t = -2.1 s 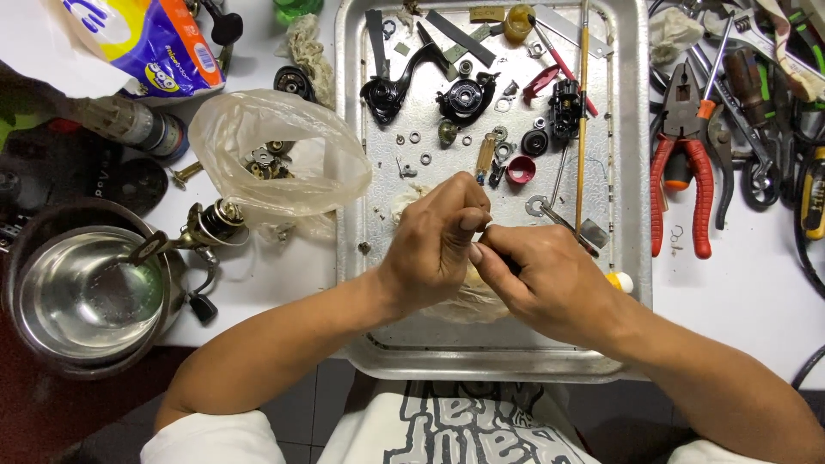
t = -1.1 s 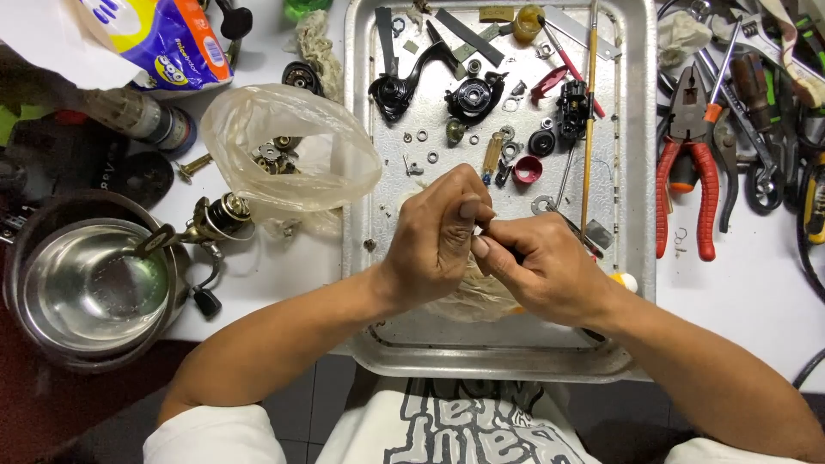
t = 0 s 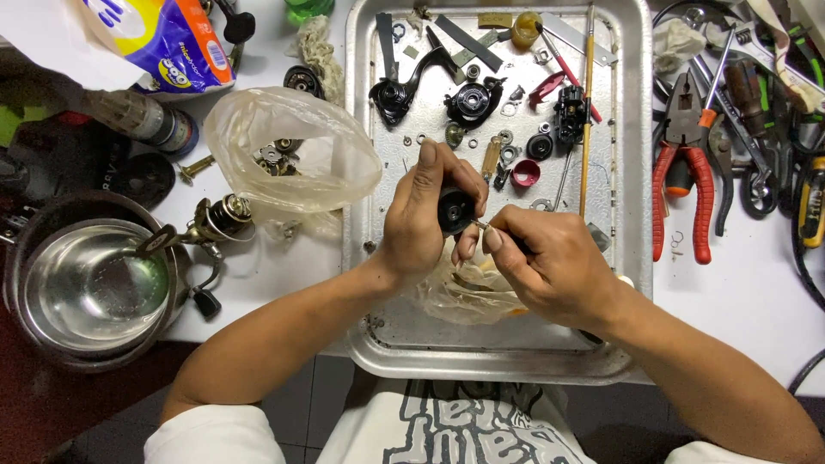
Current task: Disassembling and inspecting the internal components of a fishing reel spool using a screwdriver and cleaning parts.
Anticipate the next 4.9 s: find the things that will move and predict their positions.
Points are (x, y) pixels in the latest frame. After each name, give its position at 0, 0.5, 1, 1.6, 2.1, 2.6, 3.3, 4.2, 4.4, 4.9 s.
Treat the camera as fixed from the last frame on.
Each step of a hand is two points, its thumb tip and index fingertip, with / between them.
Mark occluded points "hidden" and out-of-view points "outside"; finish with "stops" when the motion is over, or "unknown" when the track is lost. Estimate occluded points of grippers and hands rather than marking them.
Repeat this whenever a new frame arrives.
black round reel spool: (455, 211) (459, 216) (458, 216) (460, 220) (468, 224) hidden hidden (448, 205) (439, 198) (438, 194)
stubby black and orange screwdriver: (513, 241) (515, 234) (520, 233) (528, 221) (503, 238) (512, 246) (509, 247) (524, 235) (526, 229) (690, 138)
left hand: (424, 144)/(474, 190) (435, 141)/(482, 199) (432, 136)/(485, 204) (428, 138)/(491, 212) (459, 175)/(485, 212) (473, 191)/(484, 223) (464, 201)/(477, 223) (418, 129)/(469, 187) (405, 125)/(460, 179) (413, 125)/(452, 176)
right hand: (492, 228)/(493, 249) (488, 229)/(489, 223) (490, 229)/(495, 221) (503, 219)/(507, 211) (493, 232)/(496, 235) (483, 246)/(490, 243) (477, 246)/(480, 251) (493, 234)/(493, 230) (497, 226)/(496, 214) (663, 130)/(686, 133)

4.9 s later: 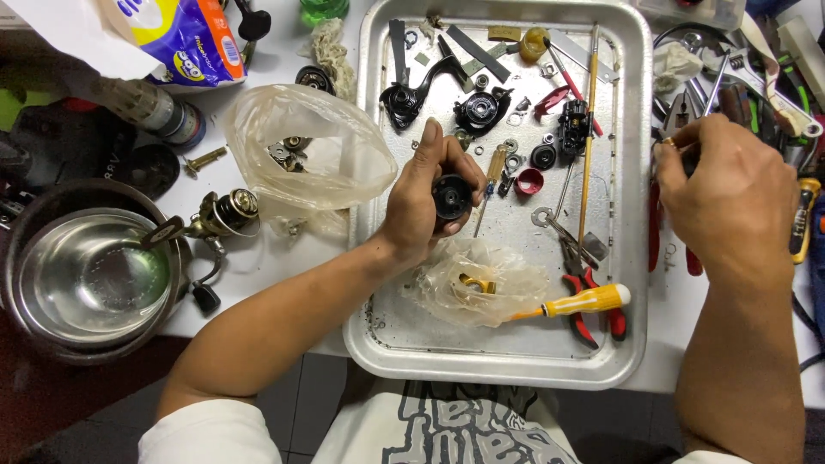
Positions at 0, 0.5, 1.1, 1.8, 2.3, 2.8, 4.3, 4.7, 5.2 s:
black round reel spool: (451, 197) (450, 198) (442, 192) (468, 227) (471, 227) (474, 227) (470, 218) (469, 216) (462, 225)
stubby black and orange screwdriver: (688, 155) hidden hidden (661, 198) stops
tiny metal spring clip: hidden hidden hidden (502, 170) (505, 186) (507, 180) (478, 213) (473, 204) hidden
left hand: (431, 128)/(465, 180) (432, 130)/(467, 181) (425, 122)/(461, 178) (493, 185)/(510, 194) (498, 192)/(498, 203) (501, 193)/(500, 205) (464, 176)/(484, 187) (459, 163)/(485, 185) (438, 142)/(486, 186)
right hand: (663, 146)/(683, 150) (646, 118)/(682, 111) (521, 77)/(532, 73) (503, 183)/(499, 183) (510, 185)/(501, 173) (516, 197)/(516, 183) (484, 221)/(486, 210) (484, 219)/(482, 201) (491, 214)/(469, 209)

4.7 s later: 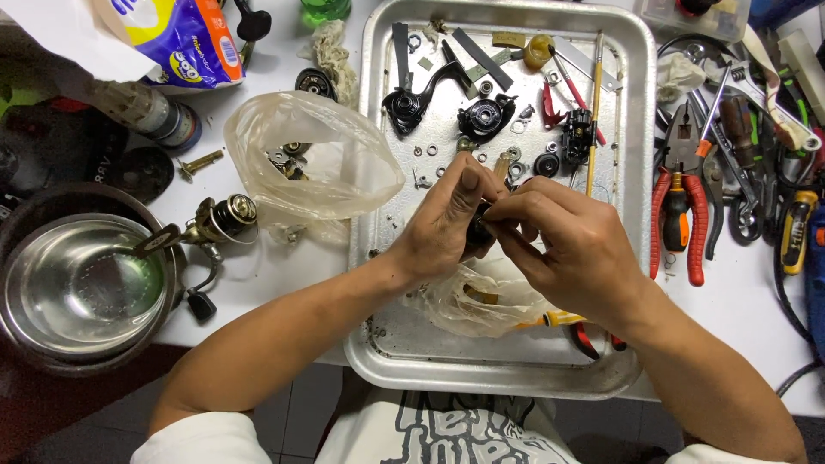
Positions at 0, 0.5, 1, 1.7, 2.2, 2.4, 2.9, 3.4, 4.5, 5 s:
black round reel spool: (480, 231) (472, 238) (473, 255) (464, 267) (468, 264) (470, 262) (471, 255) (468, 252) stops
left hand: (472, 177)/(495, 198) (450, 154)/(495, 198) (455, 156)/(508, 220) (467, 156)/(512, 242) (464, 168)/(514, 232) (464, 174)/(513, 235) (454, 160)/(512, 224) (450, 156)/(507, 227) (453, 174)/(511, 212) (446, 172)/(510, 207)
right hand: (493, 232)/(492, 214) (500, 227)/(480, 223) (497, 242)/(482, 239) (492, 255)/(481, 261) (492, 258)/(483, 260) (493, 256)/(481, 259) (501, 244)/(486, 249) (502, 239)/(481, 246) (477, 254)/(478, 247) (477, 253)/(479, 245)

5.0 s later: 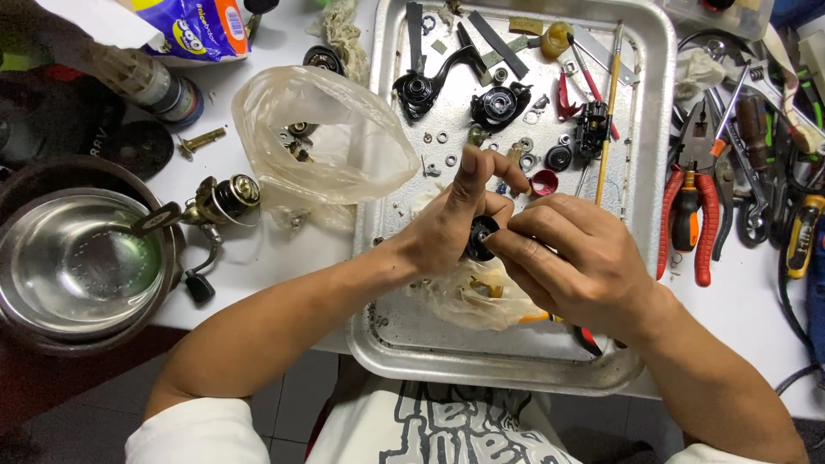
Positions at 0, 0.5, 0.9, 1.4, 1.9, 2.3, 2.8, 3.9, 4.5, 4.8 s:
left hand: (466, 159)/(524, 199) (475, 167)/(525, 196) (486, 183)/(524, 192) (488, 193)/(530, 192) (500, 197)/(520, 185) (500, 203)/(527, 187) (488, 195)/(529, 190) (486, 201)/(530, 181) (476, 209)/(536, 184) (464, 221)/(536, 183)
right hand: (491, 244)/(494, 237) (493, 244)/(497, 237) (498, 236)/(497, 236) (500, 239)/(493, 235) (498, 237)/(496, 232) (498, 241)/(494, 234) (499, 241)/(497, 232) (492, 243)/(494, 237) (514, 243)/(511, 232) (527, 234)/(527, 221)

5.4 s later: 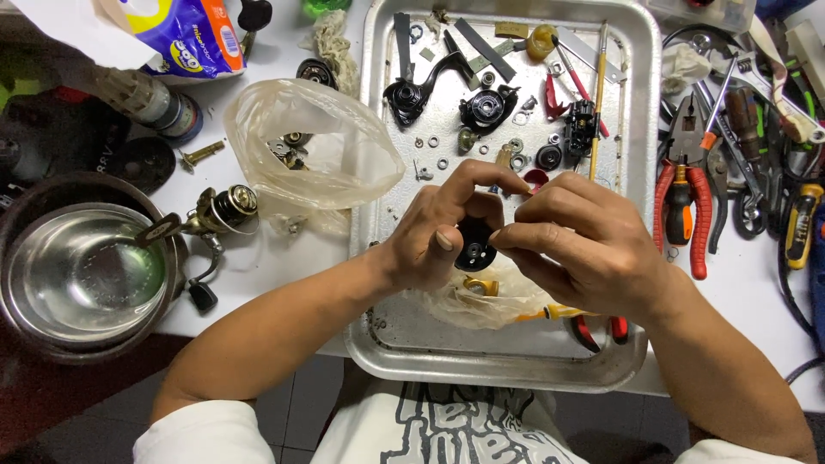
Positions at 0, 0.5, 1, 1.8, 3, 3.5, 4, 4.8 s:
black round reel spool: (474, 245) (482, 253) (468, 290) hidden (187, 180) stops
small crumpled plastic bag of reel parts: (481, 293) (481, 293) (481, 293) (481, 293) (465, 289) (443, 301) (420, 301) (434, 307)
left hand: (444, 236)/(519, 191) (500, 219)/(509, 212) (494, 231)/(493, 237) (213, 158)/(203, 157) (444, 345)/(447, 307) (390, 338)/(376, 344) (387, 340)/(358, 345) (400, 281)/(406, 281)
right hand: (503, 244)/(500, 234) (510, 222)/(512, 212) (555, 203)/(552, 184) (551, 233)/(546, 212) (487, 312)/(492, 268) (459, 318)/(475, 260) (430, 300)/(451, 278) (442, 298)/(459, 291)

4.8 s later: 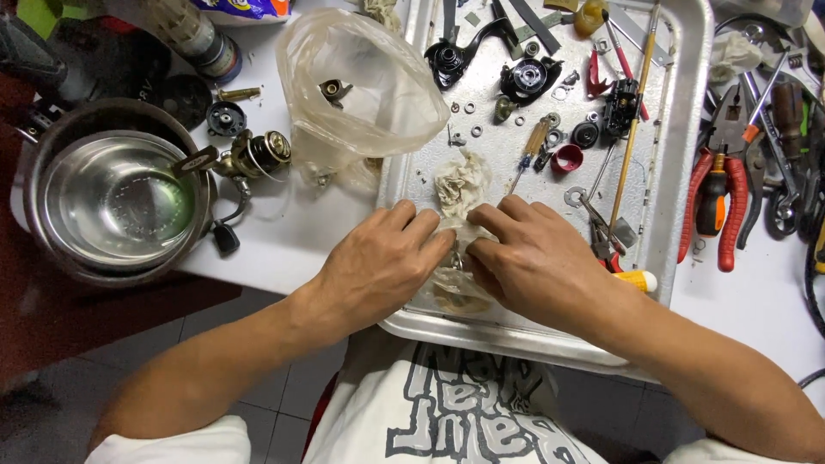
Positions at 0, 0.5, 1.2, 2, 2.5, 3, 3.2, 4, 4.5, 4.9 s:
small crumpled plastic bag of reel parts: (459, 268) (463, 270) (465, 269) (492, 271) (490, 268) (473, 263) (471, 263) (474, 265) (484, 261) (477, 265)
left hand: (428, 239)/(433, 239) (450, 247)/(445, 232) (447, 232)/(445, 216) (493, 246)/(493, 240) (493, 243)/(494, 235) (459, 249)/(448, 239) (445, 239)/(448, 221) (443, 242)/(438, 223) (473, 241)/(461, 223) (458, 247)/(457, 213)
right hand: (467, 260)/(484, 257) (468, 261)/(475, 235) (473, 254)/(478, 229) (504, 242)/(514, 233) (508, 243)/(519, 232) (489, 256)/(490, 229) (485, 261)/(467, 239) (456, 245)/(465, 234) (484, 241)/(484, 235) (468, 254)/(463, 236)

